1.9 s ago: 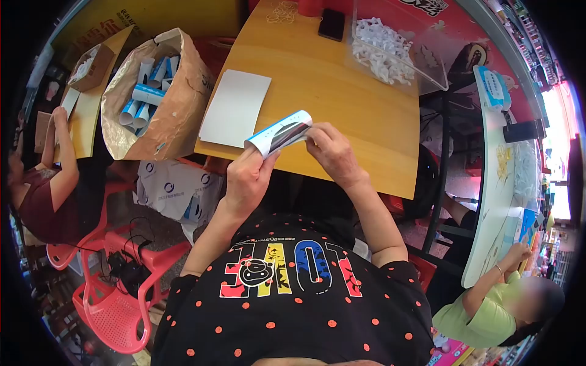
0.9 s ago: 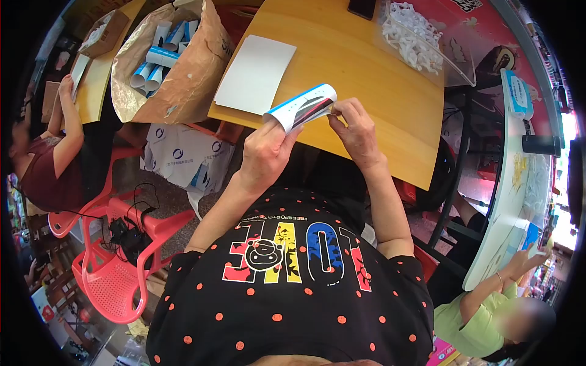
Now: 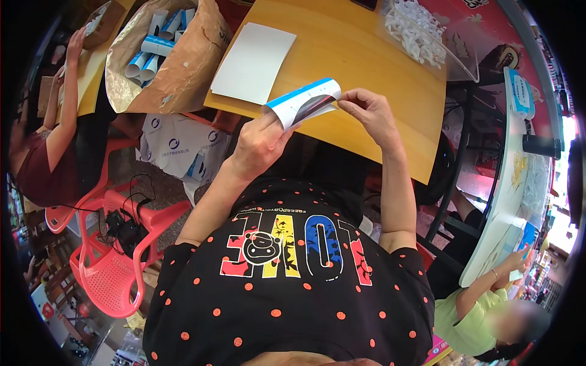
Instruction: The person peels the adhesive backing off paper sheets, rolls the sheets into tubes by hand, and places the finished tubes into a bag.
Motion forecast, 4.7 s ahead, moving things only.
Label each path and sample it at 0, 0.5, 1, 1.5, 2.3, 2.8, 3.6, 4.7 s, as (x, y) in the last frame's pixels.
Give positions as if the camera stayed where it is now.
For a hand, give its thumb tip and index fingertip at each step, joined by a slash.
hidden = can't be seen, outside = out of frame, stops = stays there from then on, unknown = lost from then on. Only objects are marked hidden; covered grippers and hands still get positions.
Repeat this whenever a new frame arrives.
blue and white umbrella-print paper sleeve: (302, 102) (300, 108) (292, 101) (293, 101) (282, 96) (295, 101) (301, 112) (294, 113)
white adhesive backing strip: hidden hidden (313, 107) (273, 133) hidden hidden hidden hidden
left hand: (293, 124)/(294, 113) (290, 126)/(292, 113) (281, 120)/(284, 107) (279, 125)/(282, 111) (250, 102)/(259, 97) (268, 106)/(276, 101) (288, 124)/(287, 118) (290, 117)/(289, 111)
right hand: (342, 102)/(340, 101) (329, 111)/(332, 116) (332, 120)/(336, 114) (277, 156)/(269, 150) (387, 44)/(388, 41) (321, 99)/(323, 94) (305, 119)/(307, 110) (319, 109)/(312, 109)

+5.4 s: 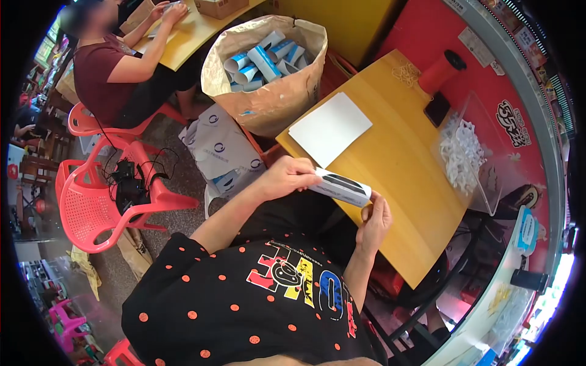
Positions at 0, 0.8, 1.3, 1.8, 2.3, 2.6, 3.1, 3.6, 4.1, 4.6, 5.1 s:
blue and white umbrella-print paper sleeve: (340, 188) (271, 64) stops
blue and white umbrella-print paper sleeve: (331, 129) (331, 129) (333, 126) (322, 129) (322, 182) (341, 196) (359, 193) (375, 195) (368, 192) (373, 210) (364, 198)
left hand: (317, 179)/(314, 184) (282, 118)/(282, 111) (274, 160)/(275, 156) (279, 156)/(283, 160) (309, 169)/(315, 158) (324, 189)/(341, 193) (324, 185)/(339, 175) (299, 271)/(406, 313) (296, 295)/(399, 296) (338, 179)/(346, 187) (346, 198)/(356, 191)
right hand: (380, 197)/(371, 193) (322, 171)/(337, 150) (328, 166)/(330, 154) (330, 170)/(330, 162) (349, 223)/(351, 220) (377, 213)/(372, 211) (388, 211)/(387, 207) (395, 220)/(396, 216) (389, 215)/(391, 211) (396, 227)/(402, 226) (383, 219)/(385, 216)

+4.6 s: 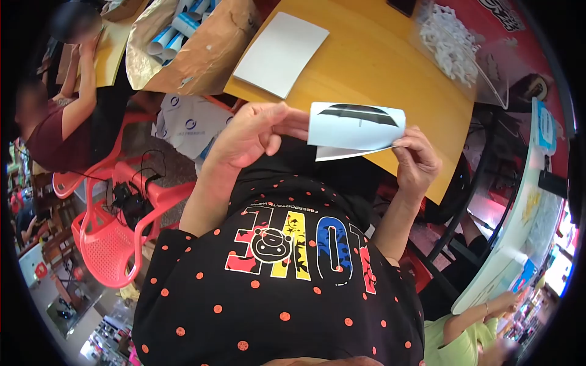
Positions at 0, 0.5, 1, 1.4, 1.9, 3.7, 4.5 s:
blue and white umbrella-print paper sleeve: (355, 129) (343, 118) (335, 115) (330, 112) (326, 112) (318, 114) (311, 114)
left hand: (289, 109)/(306, 114) (314, 125)/(325, 113) (308, 126)/(319, 113) (308, 117)/(313, 109) (306, 117)/(313, 108) (300, 121)/(308, 113) (297, 117)/(303, 111)
right hand: (391, 143)/(398, 141) (373, 137)/(374, 132) (366, 123)/(368, 123) (360, 119)/(362, 115) (357, 116)/(360, 111) (348, 115)/(349, 111) (342, 116)/(343, 112)

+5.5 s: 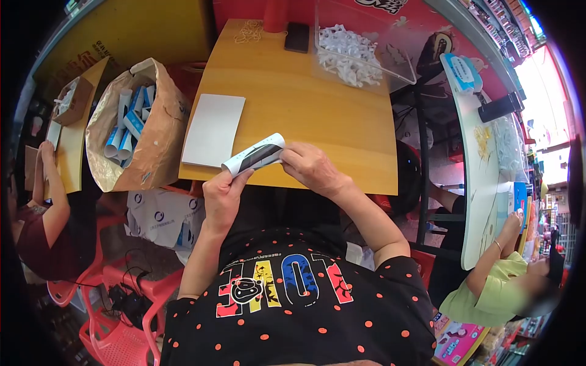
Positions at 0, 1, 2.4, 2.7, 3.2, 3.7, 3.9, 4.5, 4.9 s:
blue and white umbrella-print paper sleeve: (255, 155) (255, 151) (258, 164) (257, 168) (250, 165) (258, 160) (252, 156) (231, 152) (245, 151)
white adhesive backing strip: hidden hidden hidden hidden (276, 165) (243, 183) (230, 211) hidden hidden
left hand: (248, 172)/(246, 161) (257, 165)/(253, 158) (256, 183)/(254, 170) (255, 185)/(253, 172) (252, 182)/(249, 170) (252, 178)/(248, 177) (250, 172)/(247, 163) (223, 156)/(226, 150) (237, 155)/(240, 150)
right hand: (287, 163)/(287, 159) (289, 154)/(287, 149) (292, 161)/(293, 160) (286, 163)/(292, 166) (292, 166)/(294, 161) (250, 208)/(240, 204) (257, 183)/(251, 180) (310, 101)/(310, 95) (278, 145)/(282, 143)

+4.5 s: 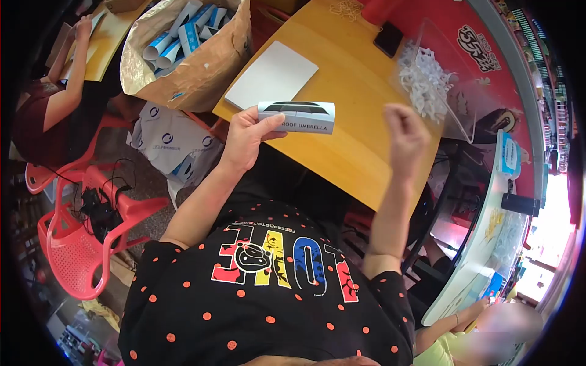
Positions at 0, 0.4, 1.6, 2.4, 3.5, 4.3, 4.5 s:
blue and white umbrella-print paper sleeve: (296, 117) (313, 125) (305, 136) (283, 154) (210, 14) hidden hidden
left hand: (281, 116)/(286, 111) (296, 122)/(300, 119) (303, 137)/(298, 129) (269, 150)/(270, 150) (209, 72)/(206, 57) (232, 152)/(233, 145) (226, 141)/(235, 144)
right hand: (392, 111)/(394, 106) (340, 134)/(345, 134) (312, 137)/(316, 131) (318, 156)/(309, 157) (295, 138)/(299, 123) (275, 127)/(276, 128) (279, 130)/(278, 122)

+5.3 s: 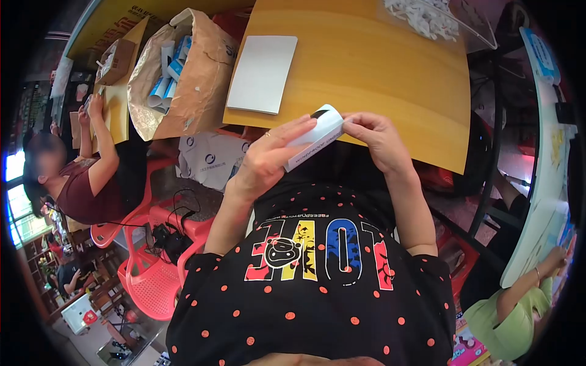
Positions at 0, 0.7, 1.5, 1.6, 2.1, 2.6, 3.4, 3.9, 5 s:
blue and white umbrella-print paper sleeve: (309, 137) (318, 124) (315, 124) (317, 124) (320, 124) (320, 125) (317, 125) (315, 126) (313, 99)
left hand: (290, 154)/(310, 145) (295, 142)/(303, 130) (298, 137)/(302, 127) (299, 137)/(303, 126) (294, 131)/(301, 123) (292, 130)/(301, 125) (290, 132)/(299, 125) (293, 133)/(300, 127) (301, 115)/(297, 103)
right hand: (346, 126)/(343, 128) (349, 124)/(350, 122) (342, 119)/(344, 118) (342, 119)/(342, 117) (342, 120)/(342, 117) (341, 120)/(340, 118) (337, 118)/(341, 120) (333, 119)/(336, 121) (344, 107)/(340, 100)

